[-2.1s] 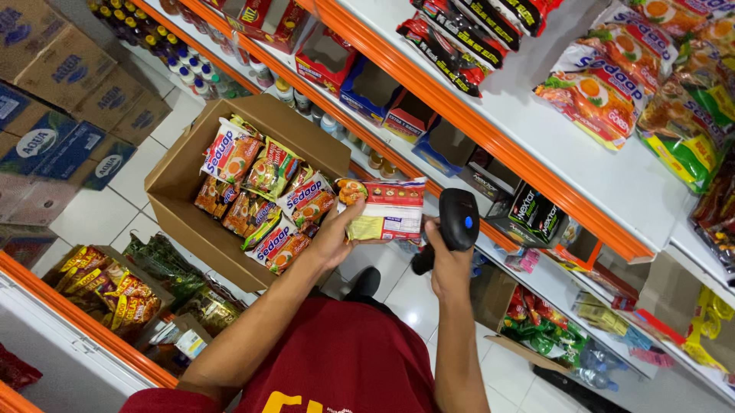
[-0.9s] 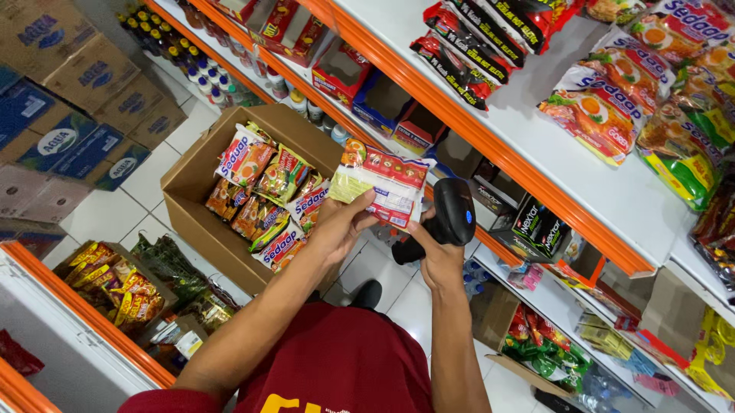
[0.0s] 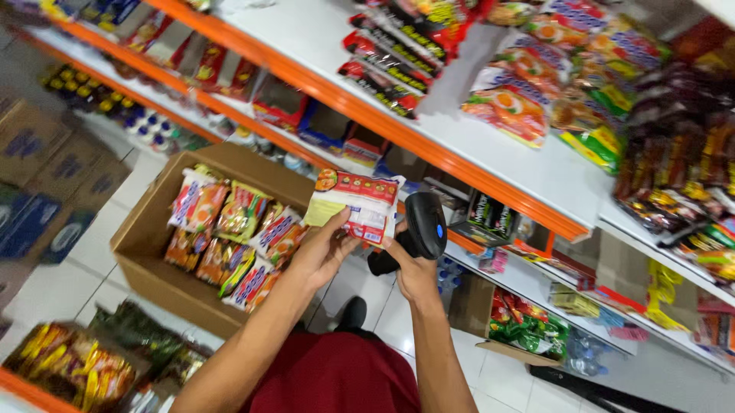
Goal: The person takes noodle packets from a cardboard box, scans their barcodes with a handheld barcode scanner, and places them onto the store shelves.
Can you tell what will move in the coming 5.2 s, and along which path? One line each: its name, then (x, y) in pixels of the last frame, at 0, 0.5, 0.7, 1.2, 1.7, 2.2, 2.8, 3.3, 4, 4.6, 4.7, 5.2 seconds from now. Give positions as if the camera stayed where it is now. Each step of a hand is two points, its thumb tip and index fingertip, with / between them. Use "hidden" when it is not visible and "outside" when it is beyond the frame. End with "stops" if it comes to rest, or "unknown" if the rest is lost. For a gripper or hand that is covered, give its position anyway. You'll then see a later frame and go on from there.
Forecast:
black handheld barcode scanner: (421, 227) (486, 236) (488, 239) (435, 262) (428, 261) (427, 260) (429, 260) (436, 265) (528, 209) (571, 113) (556, 103) (527, 99)
white and orange Sedaap noodle packet: (355, 206) (411, 193) (404, 183) (386, 169) (385, 173) (379, 172) (389, 174) (392, 169) (461, 175) (519, 90) (521, 75) (518, 70)
left hand: (344, 212)/(351, 207) (401, 207)/(404, 194) (396, 198)/(399, 184) (380, 186)/(383, 172) (379, 188)/(384, 176) (374, 186)/(378, 175) (382, 188)/(385, 175) (386, 185)/(388, 172) (446, 194)/(478, 177) (492, 109)/(508, 69) (496, 104)/(510, 59) (488, 86)/(498, 48)
right hand: (384, 243)/(400, 228) (438, 244)/(460, 230) (452, 244)/(458, 236) (408, 273)/(408, 264) (402, 273)/(404, 263) (402, 274)/(402, 263) (402, 273)/(403, 264) (410, 277)/(412, 266) (479, 209)/(506, 197) (532, 127)/(544, 124) (530, 127)/(550, 113) (527, 119)/(553, 79)

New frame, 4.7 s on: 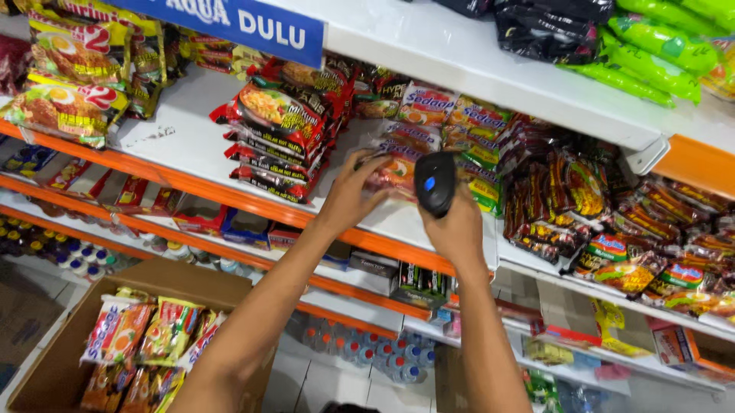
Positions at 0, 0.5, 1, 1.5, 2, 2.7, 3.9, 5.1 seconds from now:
black handheld barcode scanner: (435, 185) (413, 185) (361, 267) (263, 350) (267, 350) (278, 326) (295, 318) (290, 307)
white and orange Sedaap noodle packet: (399, 170) (397, 166) (413, 177) stops
white and orange Sedaap noodle packet: (117, 330) (117, 330) (117, 330) (117, 330) (163, 314) (165, 351) (178, 352) (165, 339)
left hand: (388, 193)/(387, 159) (381, 179)/(380, 151) (342, 286)/(344, 277) (210, 372)/(210, 366) (192, 334)/(181, 340) (186, 362)/(203, 357) (203, 358)/(218, 345) (190, 348)/(196, 327)
right hand: (421, 206)/(434, 193) (418, 200)/(427, 167) (354, 281)/(373, 243) (254, 371)/(260, 363) (257, 367)/(258, 359) (264, 338)/(264, 337) (269, 339)/(281, 321) (267, 331)/(275, 310)

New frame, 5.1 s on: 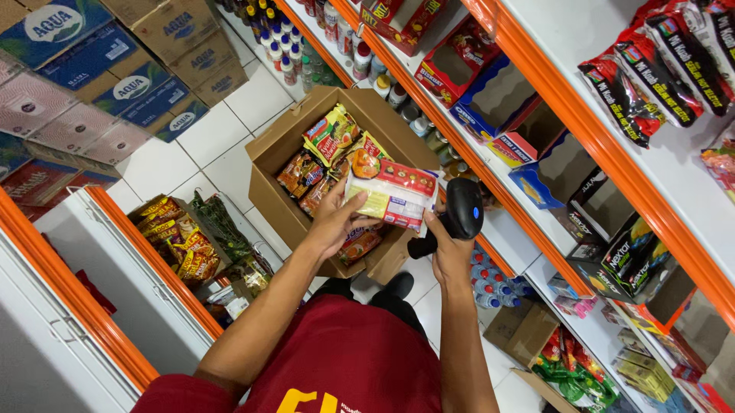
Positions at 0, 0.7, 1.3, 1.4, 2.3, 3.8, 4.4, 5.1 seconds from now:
black handheld barcode scanner: (461, 210) (488, 208) (484, 207) (473, 222) (505, 227) outside outside (596, 247)
white and orange Sedaap noodle packet: (390, 190) (426, 169) (409, 153) (407, 149) (431, 155) outside outside outside
left hand: (366, 195)/(368, 176) (424, 200)/(411, 171) (408, 175)/(410, 160) (408, 172)/(409, 158) (447, 182)/(438, 173) outside outside (551, 227)/(552, 222)
right hand: (428, 218)/(443, 203) (452, 217)/(466, 202) (456, 217)/(460, 208) (448, 231)/(448, 227) (470, 235)/(470, 229) outside outside (575, 250)/(604, 233)

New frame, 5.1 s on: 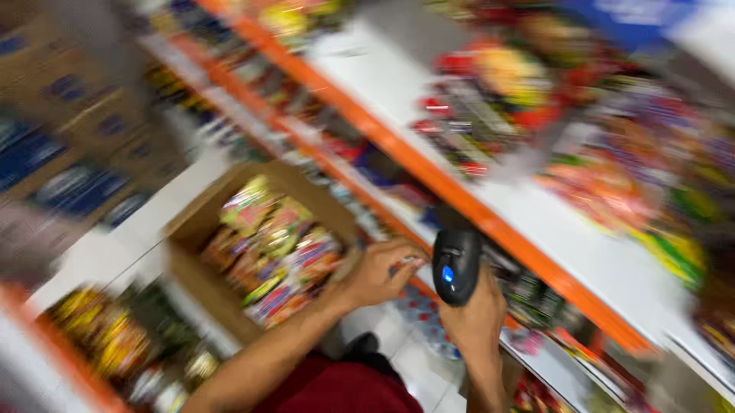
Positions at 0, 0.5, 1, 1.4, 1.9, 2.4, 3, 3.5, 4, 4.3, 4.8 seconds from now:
black handheld barcode scanner: (455, 266) (342, 268) (346, 264) (372, 254) (344, 242) (391, 249) (421, 251) (438, 259) (453, 267) (468, 275) (485, 292)
white and orange Sedaap noodle packet: hidden (317, 248) (322, 246) (305, 248) (307, 257) (323, 248) (352, 232) (367, 226) (387, 228) (404, 231) (423, 240)
left hand: (417, 255)/(420, 250) (296, 264)/(289, 250) (317, 256)/(306, 247) (286, 245)/(284, 232) (295, 246)/(291, 229) (310, 257)/(310, 232) (328, 239)/(339, 233) (358, 240)/(357, 226) (376, 241)/(371, 227) (391, 242)/(391, 231) (413, 250)/(410, 236)
right hand: (440, 272)/(457, 252) (326, 279)/(329, 279) (332, 275)/(333, 267) (358, 257)/(361, 252) (330, 262)/(328, 248) (363, 260)/(375, 242) (385, 257)/(400, 246) (398, 266)/(415, 254) (410, 271)/(431, 259) (428, 275)/(447, 267) (445, 284)/(470, 275)

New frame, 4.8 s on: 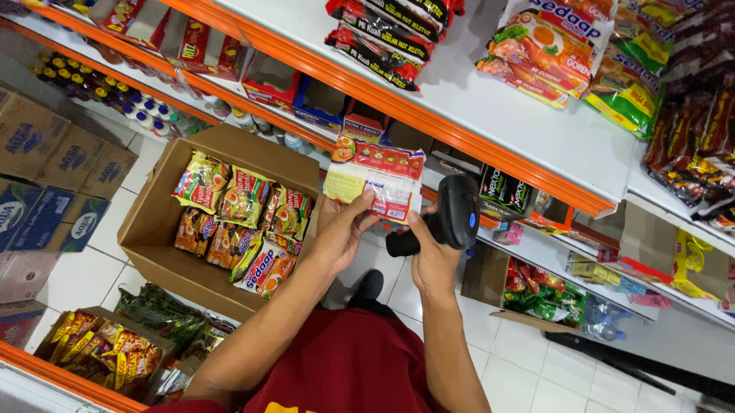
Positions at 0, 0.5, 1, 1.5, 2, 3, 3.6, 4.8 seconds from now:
black handheld barcode scanner: (455, 213) (422, 233) (424, 240) (539, 180) (622, 92) (568, 27) (493, 117) (315, 221)
white and orange Sedaap noodle packet: (374, 178) (365, 162) (369, 160) (442, 150) (497, 71) outside (535, 34) (535, 34)
white and orange Sedaap noodle packet: (268, 268) (268, 268) (268, 268) hidden hidden hidden hidden (279, 239)
left hand: (368, 192)/(365, 176) (368, 182)/(354, 168) (377, 185)/(353, 164) (447, 179)/(475, 162) (493, 112)/(509, 69) (515, 9)/outside (443, 125)/(445, 103) (288, 249)/(272, 229)
right hand: (412, 217)/(437, 200) (397, 244)/(398, 234) (400, 250)/(400, 241) (487, 190)/(518, 166) (570, 95)/(593, 85) (561, 63)/outside (486, 123)/(527, 91) (301, 233)/(303, 228)

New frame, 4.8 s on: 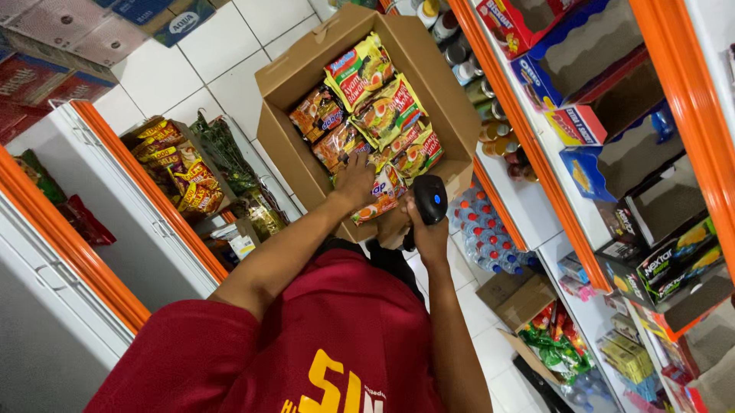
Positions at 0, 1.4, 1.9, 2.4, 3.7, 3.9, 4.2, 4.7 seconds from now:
black handheld barcode scanner: (428, 201) (526, 260) (596, 309) (648, 338) (695, 384) (678, 377) (633, 358) (629, 360)
white and orange Sedaap noodle packet: (378, 193) (467, 210) (542, 243) (598, 264) (655, 291) (653, 270) (647, 263) (647, 257)
left hand: (376, 203)/(370, 173) (461, 223)/(474, 156) (538, 251)/(546, 203) (587, 270)/(587, 229) (650, 302)/(643, 290) (647, 292)/(642, 277) (640, 286)/(634, 270) (643, 282)/(634, 270)
right hand: (409, 205)/(410, 198) (496, 249)/(517, 238) (561, 287)/(585, 287) (612, 315)/(630, 316) (659, 359)/(680, 360) (653, 361)/(650, 357) (609, 350)/(607, 347) (606, 352)/(605, 348)

